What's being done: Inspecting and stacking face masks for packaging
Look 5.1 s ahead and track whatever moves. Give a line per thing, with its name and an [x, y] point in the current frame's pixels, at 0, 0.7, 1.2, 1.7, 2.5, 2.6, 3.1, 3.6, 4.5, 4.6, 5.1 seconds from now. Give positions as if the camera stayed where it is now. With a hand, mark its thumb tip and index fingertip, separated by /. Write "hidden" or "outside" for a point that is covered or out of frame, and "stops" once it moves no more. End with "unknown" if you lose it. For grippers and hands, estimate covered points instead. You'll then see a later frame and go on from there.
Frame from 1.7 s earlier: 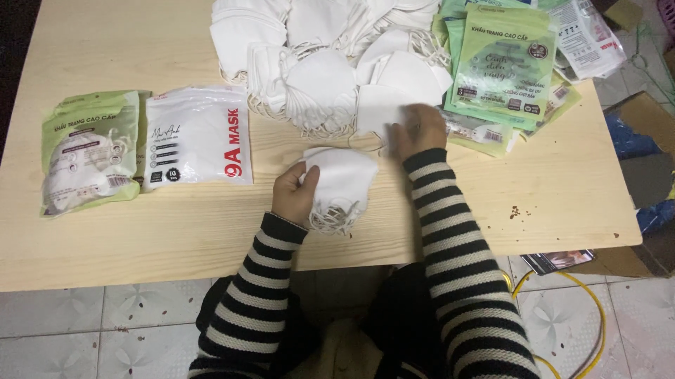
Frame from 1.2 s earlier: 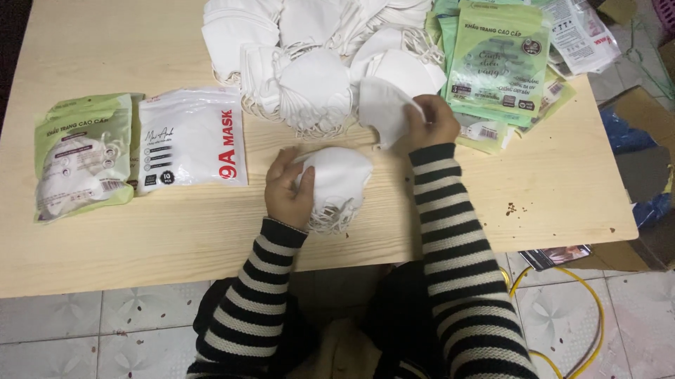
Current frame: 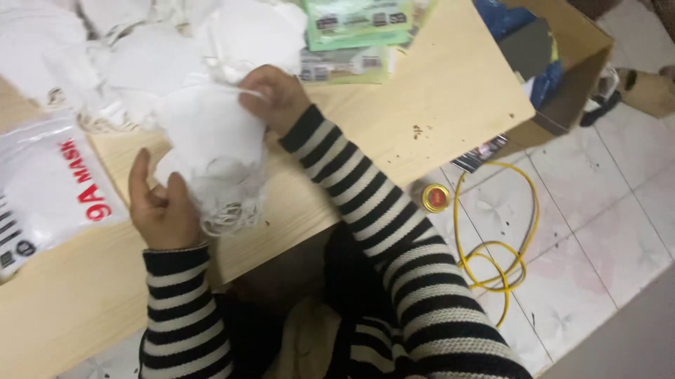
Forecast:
stack of white face masks: [216, 189] [227, 194] [225, 159] [236, 68] stops
white face mask: [211, 132] [186, 165] [128, 176] [164, 176] [174, 178] [176, 185] hidden hidden hidden hidden hidden
white face mask: hidden hidden hidden [234, 81] [225, 141] [225, 153] [219, 176] [216, 180] hidden hidden hidden
white face mask: hidden hidden hidden hidden hidden hidden [238, 84] [238, 84] [219, 169] [219, 171] [213, 177]
left hand: [174, 177]/[143, 152] [144, 176]/[147, 175] [82, 195]/[102, 209] [121, 183]/[127, 219] [143, 179]/[163, 189] [144, 176]/[167, 186] [162, 171]/[185, 171] [161, 173]/[183, 172] [153, 173]/[172, 162] [156, 173]/[176, 163] [164, 171]/[176, 159]
right hand: [241, 96]/[244, 88] [221, 142]/[229, 109] [236, 155]/[224, 119] [254, 88]/[256, 40] [233, 113]/[236, 97] [229, 124]/[230, 111] [216, 150]/[218, 140] [266, 99]/[267, 45] [227, 138]/[225, 126] [227, 142]/[225, 130] [254, 93]/[257, 68]

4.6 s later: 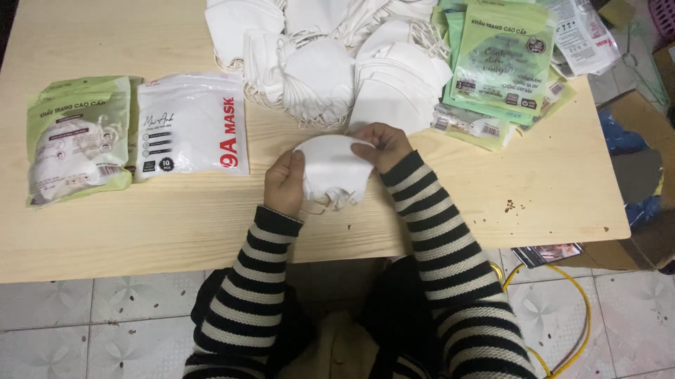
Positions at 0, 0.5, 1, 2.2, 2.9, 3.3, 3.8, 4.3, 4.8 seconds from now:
white face mask: hidden [378, 111] [380, 110] [334, 169] hidden hidden hidden hidden hidden
white face mask: hidden hidden hidden [383, 104] [372, 122] [338, 171] [337, 171] [333, 169] hidden
white face mask: hidden hidden hidden hidden hidden hidden [379, 106] [380, 112] [340, 169]
right hand: [352, 147]/[354, 137] [391, 117]/[404, 100] [413, 98]/[414, 100] [392, 126]/[417, 91] [402, 105]/[409, 105] [352, 150]/[353, 145] [392, 123]/[409, 98] [408, 103]/[412, 102] [354, 150]/[357, 141]

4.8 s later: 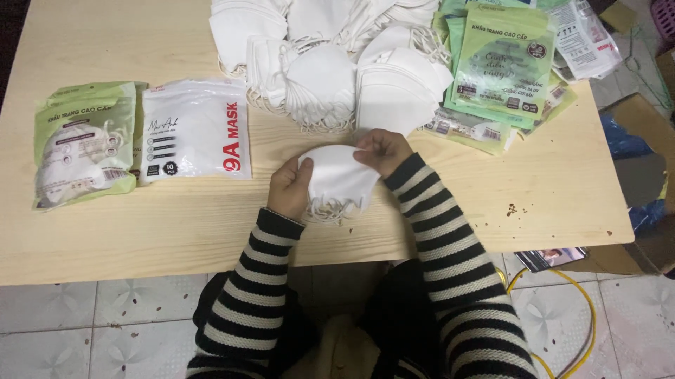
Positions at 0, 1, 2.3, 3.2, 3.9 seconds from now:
white face mask: [390, 107] [382, 115] [341, 174] hidden hidden
white face mask: hidden hidden [376, 112] [332, 177] [334, 174]
left hand: [308, 158]/[316, 150] [312, 162]/[317, 153] [320, 168]/[319, 145] [304, 167]/[309, 166] [312, 164]/[312, 154]
right hand: [355, 155]/[358, 147] [410, 110]/[407, 108] [388, 125]/[409, 97] [353, 147]/[358, 142] [420, 105]/[419, 105]

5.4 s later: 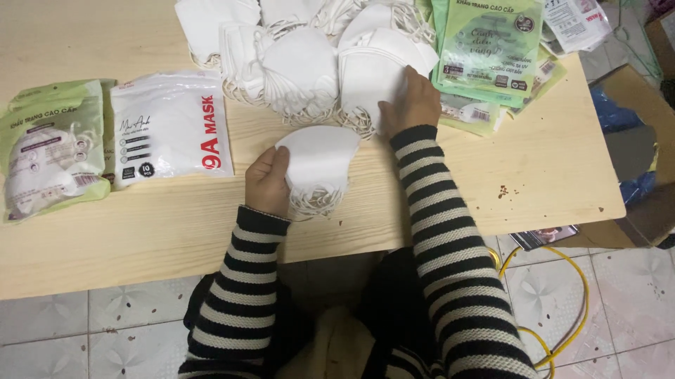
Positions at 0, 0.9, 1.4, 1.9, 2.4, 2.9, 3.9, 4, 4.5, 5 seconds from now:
white face mask: [369, 84] [328, 147] [318, 156] [331, 130] [318, 156] [326, 169] hidden hidden hidden hidden
white face mask: hidden hidden hidden hidden hidden [372, 83] [340, 105] [324, 130] [311, 139] [308, 147]
left hand: [285, 149]/[298, 143] [278, 147]/[288, 145] [277, 145]/[290, 146] [275, 152]/[285, 150] [282, 145]/[293, 142] [294, 154]/[305, 147] [286, 137]/[300, 144] [270, 134]/[304, 143] [277, 135]/[282, 141] [270, 139]/[274, 139]
right hand: [381, 103]/[409, 70] [359, 129]/[360, 114] [344, 140]/[346, 127] [361, 118]/[364, 109] [343, 138]/[345, 127] [391, 101]/[410, 67] [388, 103]/[388, 93] [372, 119]/[367, 112] [364, 136]/[352, 121] [359, 135]/[354, 121]

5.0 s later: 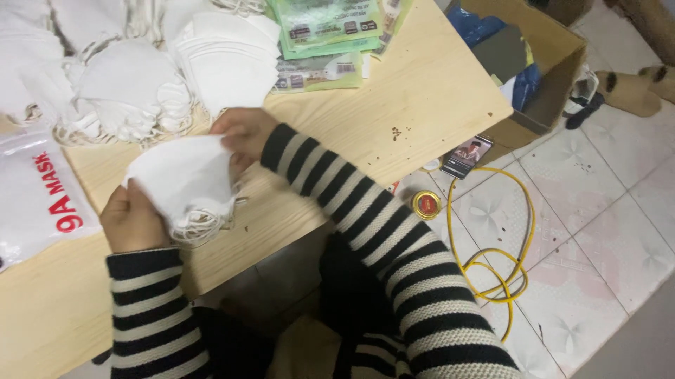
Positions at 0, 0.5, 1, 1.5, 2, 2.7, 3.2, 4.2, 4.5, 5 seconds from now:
white face mask: [182, 174] [190, 163] [186, 178] [192, 181] [198, 186] hidden hidden hidden hidden hidden
white face mask: hidden hidden hidden [233, 84] [230, 88] [197, 180] [196, 184] [197, 188] [200, 188] hidden
white face mask: hidden hidden hidden hidden hidden hidden [219, 81] [219, 81] [219, 81] [194, 144]
left hand: [136, 182]/[143, 179] [117, 182]/[132, 171] [126, 183]/[134, 166] [131, 185]/[102, 157] [144, 185]/[141, 165] [128, 184]/[119, 161] [143, 182]/[115, 159] [148, 185]/[140, 164] [152, 187]/[144, 166] [145, 186]/[123, 162]
right hand: [221, 141]/[210, 129] [230, 129]/[224, 119] [214, 142]/[204, 132] [259, 98]/[259, 59] [259, 74]/[258, 66] [212, 149]/[210, 140] [149, 178]/[140, 168] [244, 88]/[245, 45] [256, 84]/[256, 62] [202, 109]/[194, 96]

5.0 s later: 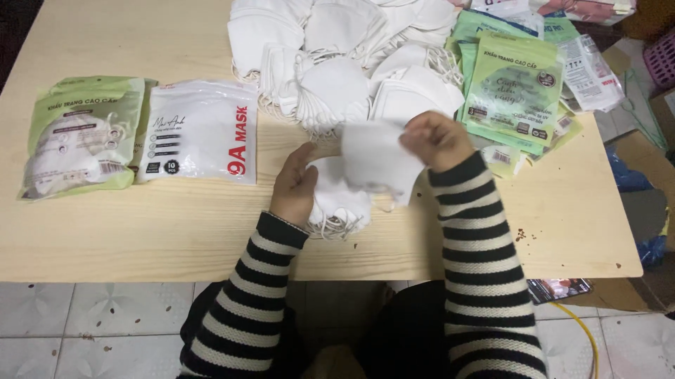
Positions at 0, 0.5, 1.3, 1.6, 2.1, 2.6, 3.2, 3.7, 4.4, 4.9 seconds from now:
white face mask: [380, 158] [347, 187] [345, 187] hidden hidden hidden hidden hidden hidden hidden
white face mask: hidden [411, 113] [409, 116] [376, 154] [346, 183] [346, 183] [344, 181] hidden hidden hidden
white face mask: hidden hidden hidden hidden [406, 109] [406, 109] [404, 115] [356, 179] [360, 173] [348, 187]
left hand: [313, 166]/[308, 141] [312, 172]/[299, 145] [312, 168]/[301, 141] [306, 166]/[297, 139] [314, 171]/[299, 143] [313, 170]/[303, 141] [314, 169]/[303, 139] [304, 155]/[305, 140] [311, 169]/[322, 150] [323, 172]/[322, 157]
right hand: [402, 136]/[404, 125] [376, 148]/[375, 148] [433, 112]/[440, 105] [399, 142]/[401, 133] [367, 163]/[369, 157] [421, 131]/[446, 101] [437, 110]/[449, 96] [382, 163]/[382, 154] [386, 152]/[386, 144] [385, 144]/[386, 139]

